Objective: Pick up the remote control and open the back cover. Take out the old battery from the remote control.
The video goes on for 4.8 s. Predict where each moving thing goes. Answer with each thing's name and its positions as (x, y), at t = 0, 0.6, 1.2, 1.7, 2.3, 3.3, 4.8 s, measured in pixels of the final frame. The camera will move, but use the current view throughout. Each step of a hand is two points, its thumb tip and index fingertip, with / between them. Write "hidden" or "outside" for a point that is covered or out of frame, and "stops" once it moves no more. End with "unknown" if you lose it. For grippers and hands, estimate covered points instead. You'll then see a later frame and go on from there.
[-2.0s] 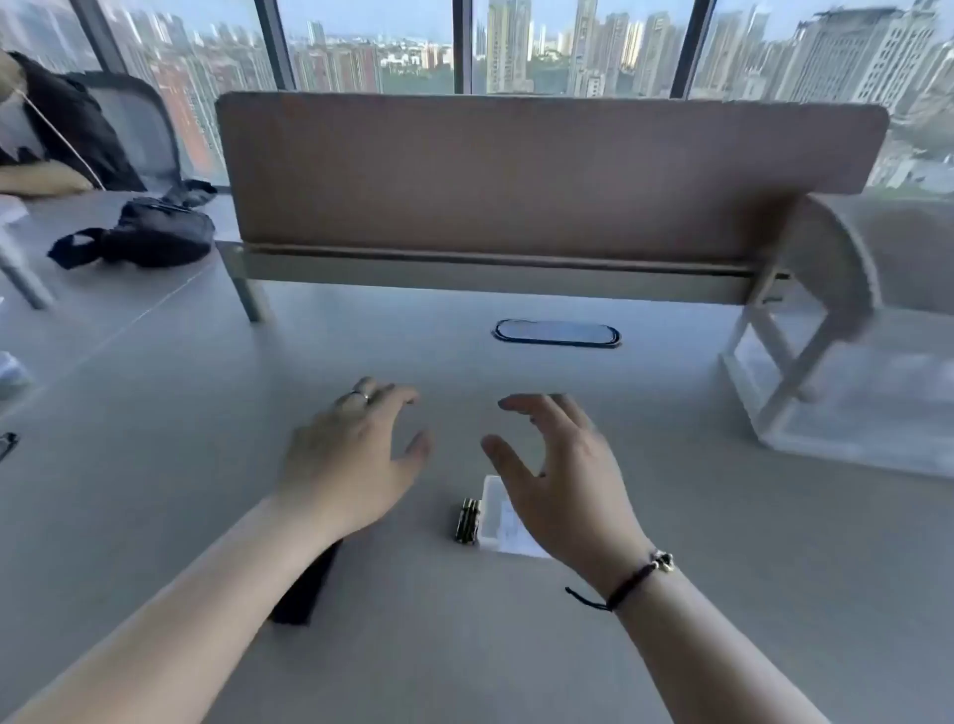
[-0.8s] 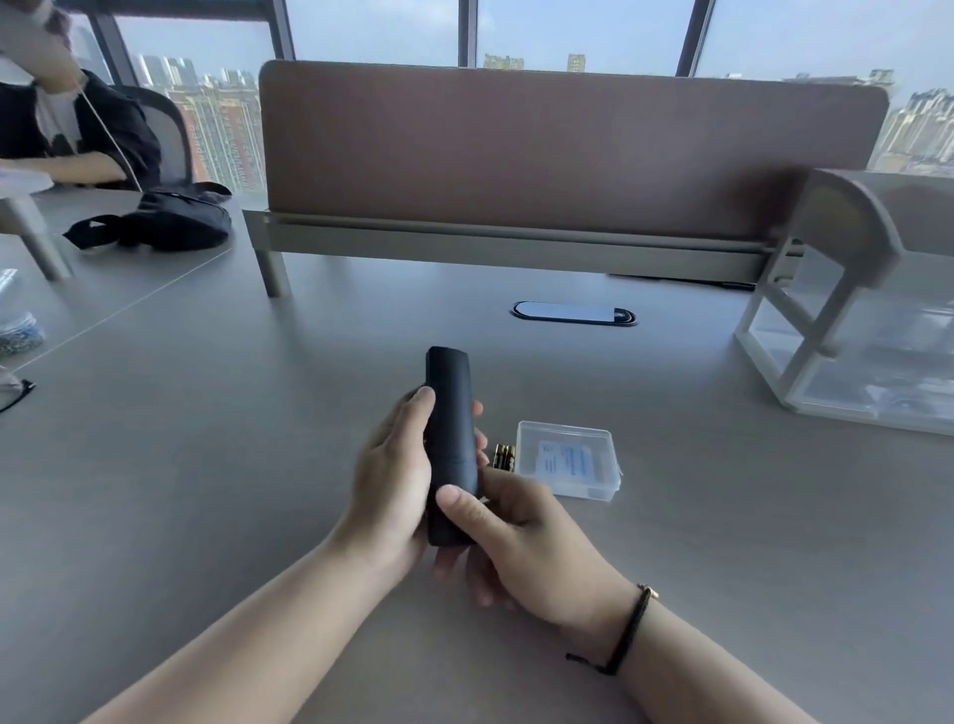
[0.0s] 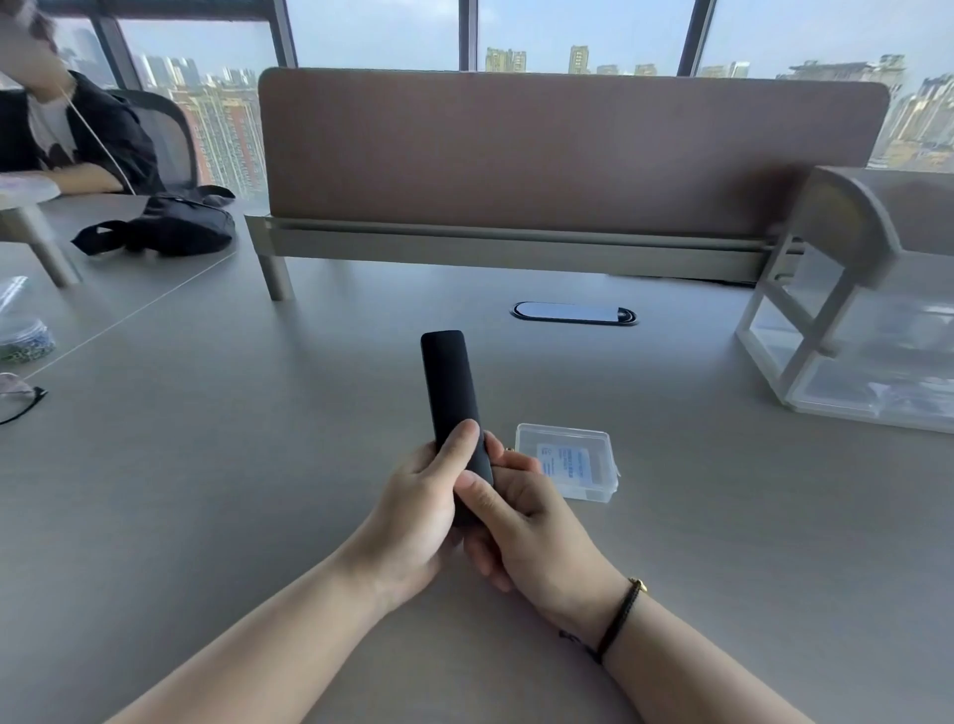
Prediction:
black remote control: (455, 424) (447, 420) (418, 402) (416, 423) (422, 428) (435, 449) (452, 463)
black battery cover: (471, 485) (465, 484) hidden hidden hidden hidden (371, 475)
left hand: (479, 420)/(504, 459) (470, 417)/(504, 447) (431, 409)/(441, 435) (405, 430)/(399, 420) (425, 434)/(411, 438) (424, 391)/(473, 464) (453, 418)/(481, 490)
right hand: (462, 471)/(480, 541) (452, 479)/(443, 482) (437, 520)/(464, 492) (447, 517)/(460, 499) (451, 514)/(462, 501) (453, 516)/(453, 485) (455, 538)/(450, 524)

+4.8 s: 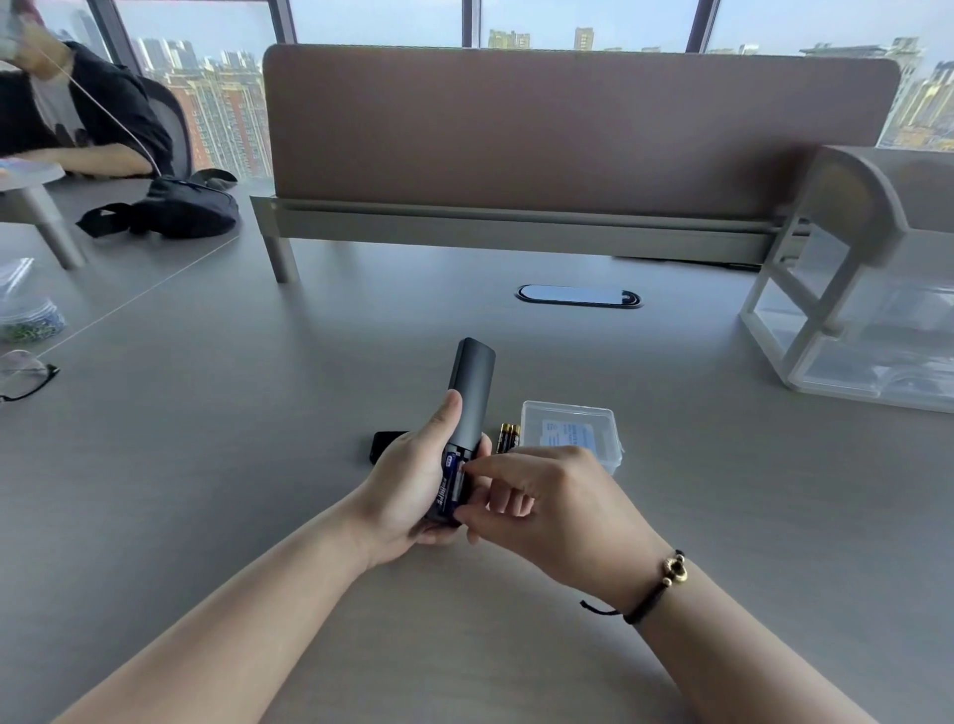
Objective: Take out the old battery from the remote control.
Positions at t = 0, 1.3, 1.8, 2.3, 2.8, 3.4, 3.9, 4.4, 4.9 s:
black remote control: (464, 428) (469, 429) (453, 423) (451, 416) (400, 387) (440, 406) (463, 419) (471, 425) (463, 411)
purple battery: (458, 484) (463, 488) (455, 468) (464, 475) (466, 505) (468, 549) stops
purple battery: (446, 481) (451, 482) (447, 466) (427, 452) (408, 438) (439, 458) (449, 476) (463, 488) (472, 469)
left hand: (462, 390)/(490, 461) (466, 391)/(491, 466) (466, 395)/(478, 453) (475, 399)/(474, 450) (386, 348)/(437, 408) (422, 360)/(475, 433) (459, 385)/(488, 470) (473, 395)/(491, 494) (468, 394)/(486, 464)
right hand: (464, 504)/(459, 492) (467, 508)/(467, 493) (477, 501)/(466, 513) (470, 500)/(486, 493) (465, 567)/(471, 554) (459, 486)/(465, 468) (457, 503)/(453, 458) (460, 485)/(489, 481) (463, 481)/(480, 458)

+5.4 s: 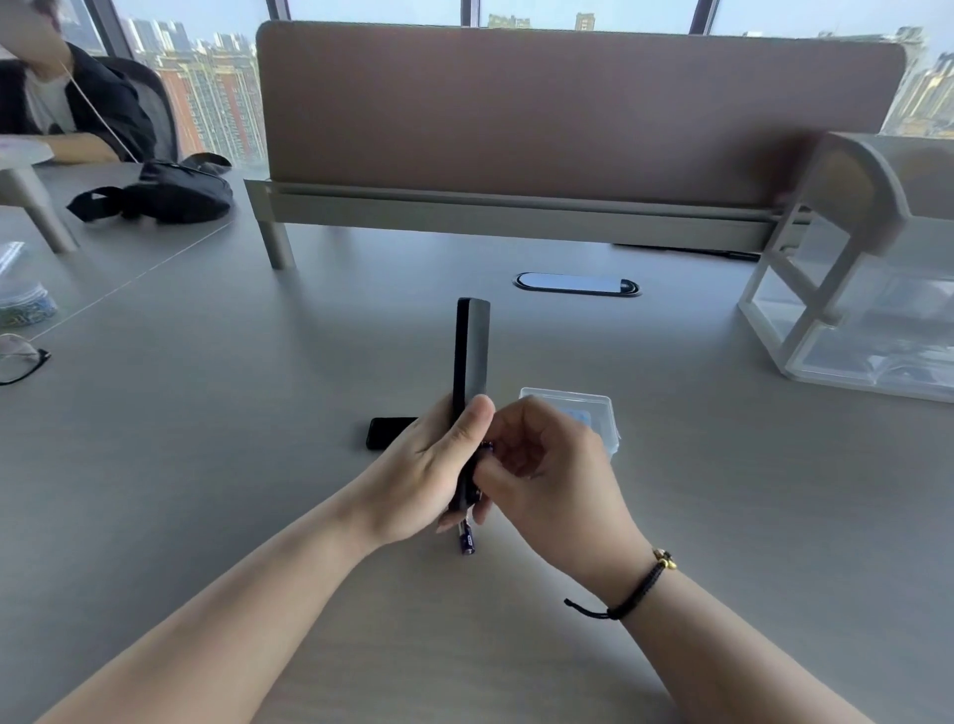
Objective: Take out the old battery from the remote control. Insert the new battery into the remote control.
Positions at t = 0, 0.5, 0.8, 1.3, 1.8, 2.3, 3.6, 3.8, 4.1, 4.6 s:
black remote control: (470, 397) (424, 390) (444, 404) (421, 385) (410, 378) (412, 379) (432, 385) (432, 385) (431, 387) (430, 373)
purple battery: (484, 452) (496, 531) (476, 521) (486, 526) stops
black and gold battery: (497, 422) (497, 422) (497, 422) (497, 422) (497, 422) (499, 407) (502, 458) (502, 466) (503, 467) (492, 411)
black and gold battery: (506, 422) (506, 422) (506, 422) (506, 422) (506, 422) (512, 410) hidden hidden hidden (520, 451)
clear plastic box: (571, 419) (571, 419) (571, 419) (571, 419) (572, 415) (597, 416) (622, 408) stops
left hand: (497, 397)/(486, 445) (441, 362)/(444, 417) (461, 377)/(465, 435) (433, 353)/(449, 411) (409, 344)/(445, 398) (412, 347)/(448, 402) (413, 349)/(481, 398) (413, 349)/(481, 400) (415, 348)/(481, 401) (434, 357)/(478, 365)
right hand: (487, 457)/(488, 452) (490, 495)/(489, 498) (462, 566)/(471, 479) (471, 478)/(485, 453) (503, 447)/(506, 448) (480, 439)/(488, 407) (535, 469)/(511, 460) (519, 460)/(503, 450) (507, 460)/(512, 464) (510, 421)/(507, 428)

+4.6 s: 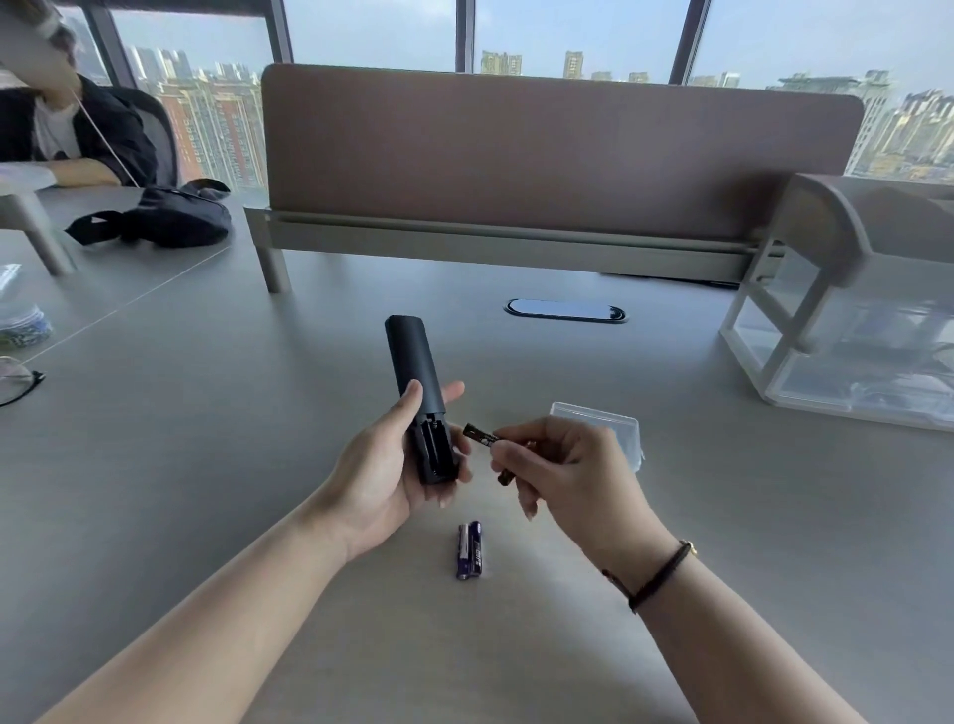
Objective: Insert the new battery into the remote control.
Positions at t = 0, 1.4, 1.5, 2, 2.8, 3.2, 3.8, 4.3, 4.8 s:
black remote control: (423, 399) (447, 410) (451, 409) (464, 414) (447, 409) (452, 414) (451, 406) (450, 409) (458, 408)
black and gold battery: (481, 437) (477, 452) (470, 457) (461, 471) (448, 458) (454, 462) (449, 449) (441, 467) (456, 452)
black and gold battery: (507, 476) hidden hidden hidden (519, 437) (523, 436) (523, 443) (516, 444) (487, 460)
left hand: (427, 384)/(470, 391) (463, 417)/(499, 414) (467, 419)/(500, 413) (481, 425)/(505, 433) (457, 428)/(485, 423) (462, 435)/(489, 430) (475, 461)/(489, 422) (459, 436)/(487, 435) (469, 457)/(502, 432)
right hand: (500, 446)/(497, 453) (491, 450)/(501, 450) (485, 460)/(489, 460) (476, 473)/(451, 439) (520, 431)/(530, 414) (520, 428)/(536, 413) (520, 420)/(528, 423) (512, 427)/(531, 427) (475, 476)/(492, 464)

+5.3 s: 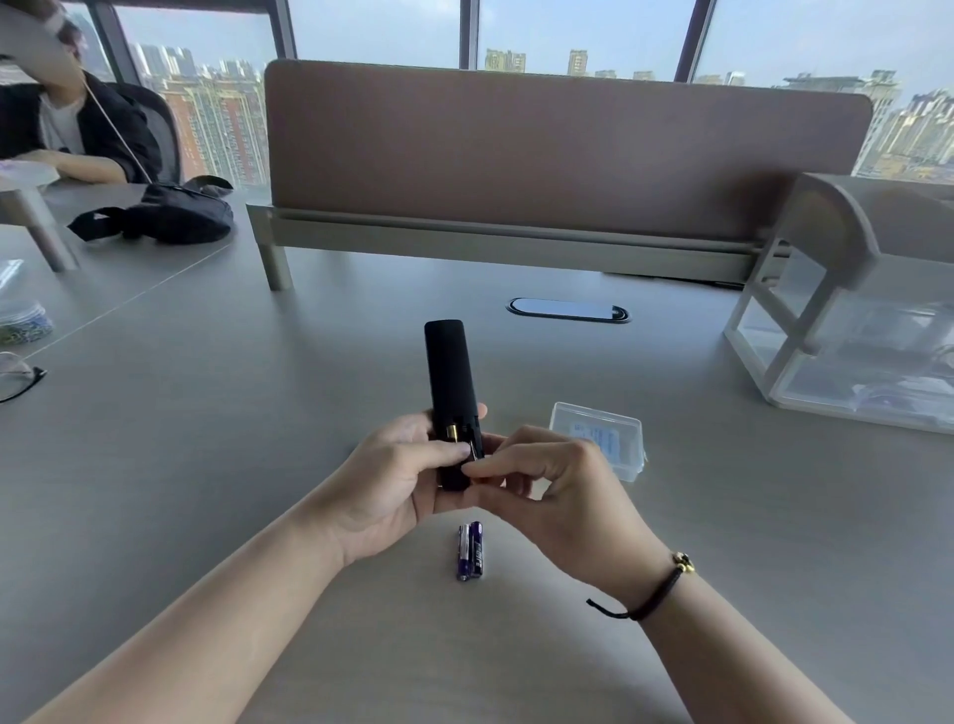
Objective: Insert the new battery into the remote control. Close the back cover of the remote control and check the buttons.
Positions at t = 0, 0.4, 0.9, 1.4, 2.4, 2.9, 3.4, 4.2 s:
black remote control: (453, 403) (462, 402) (446, 384) (413, 434) (407, 408) (390, 403) (405, 413) (406, 419)
black and gold battery: (452, 443) (459, 447) (441, 432) (438, 438) (432, 452) (443, 448) (452, 431) (452, 436)
black and gold battery: (475, 454) (478, 456) (456, 444) hidden hidden (451, 436) hidden hidden
left hand: (471, 452)/(495, 421) (475, 454)/(506, 439) (468, 440)/(488, 409) (421, 459)/(395, 437) (472, 465)/(432, 447) (445, 383)/(469, 408) (481, 452)/(483, 409) (486, 480)/(484, 412)
right hand: (467, 491)/(463, 470) (465, 488)/(510, 455) (463, 475)/(500, 441) (495, 451)/(504, 458) (500, 452)/(501, 449) (511, 437)/(496, 429) (508, 435)/(505, 444) (506, 433)/(513, 441)

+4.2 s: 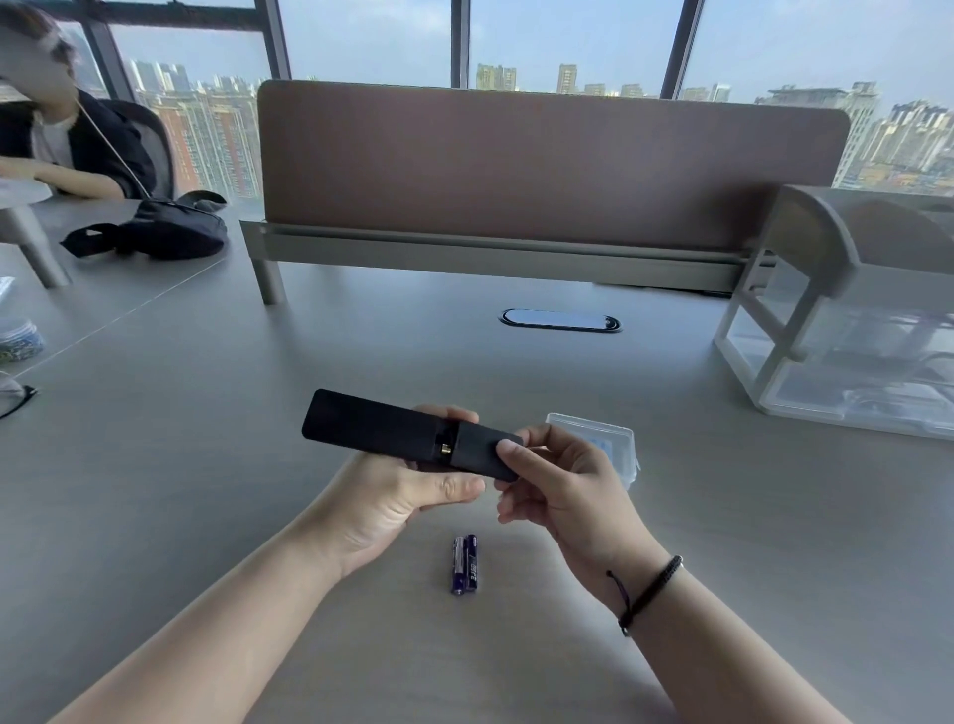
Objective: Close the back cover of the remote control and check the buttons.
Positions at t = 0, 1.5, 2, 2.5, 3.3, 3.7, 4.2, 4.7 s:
black remote control: (400, 433) (402, 442) (403, 440) (398, 413) (413, 401) (412, 395) (414, 405) (412, 394)
black battery cover: (484, 449) (494, 452) (488, 457) (514, 425) (494, 440) (487, 454) (479, 462) (473, 474)
black and gold battery: hidden hidden hidden (468, 440) (446, 443) (441, 444) (445, 439) (450, 435)
left hand: (480, 494)/(476, 425) (486, 486)/(478, 432) (491, 486)/(488, 440) (462, 442)/(474, 432) (452, 445)/(457, 429) (425, 411)/(450, 414) (435, 428)/(456, 418) (435, 418)/(452, 400)
right hand: (499, 446)/(506, 453) (505, 444)/(504, 439) (500, 448)/(498, 444) (525, 434)/(520, 407) (501, 464)/(493, 429) (488, 478)/(482, 446) (480, 489)/(484, 466) (478, 489)/(490, 478)

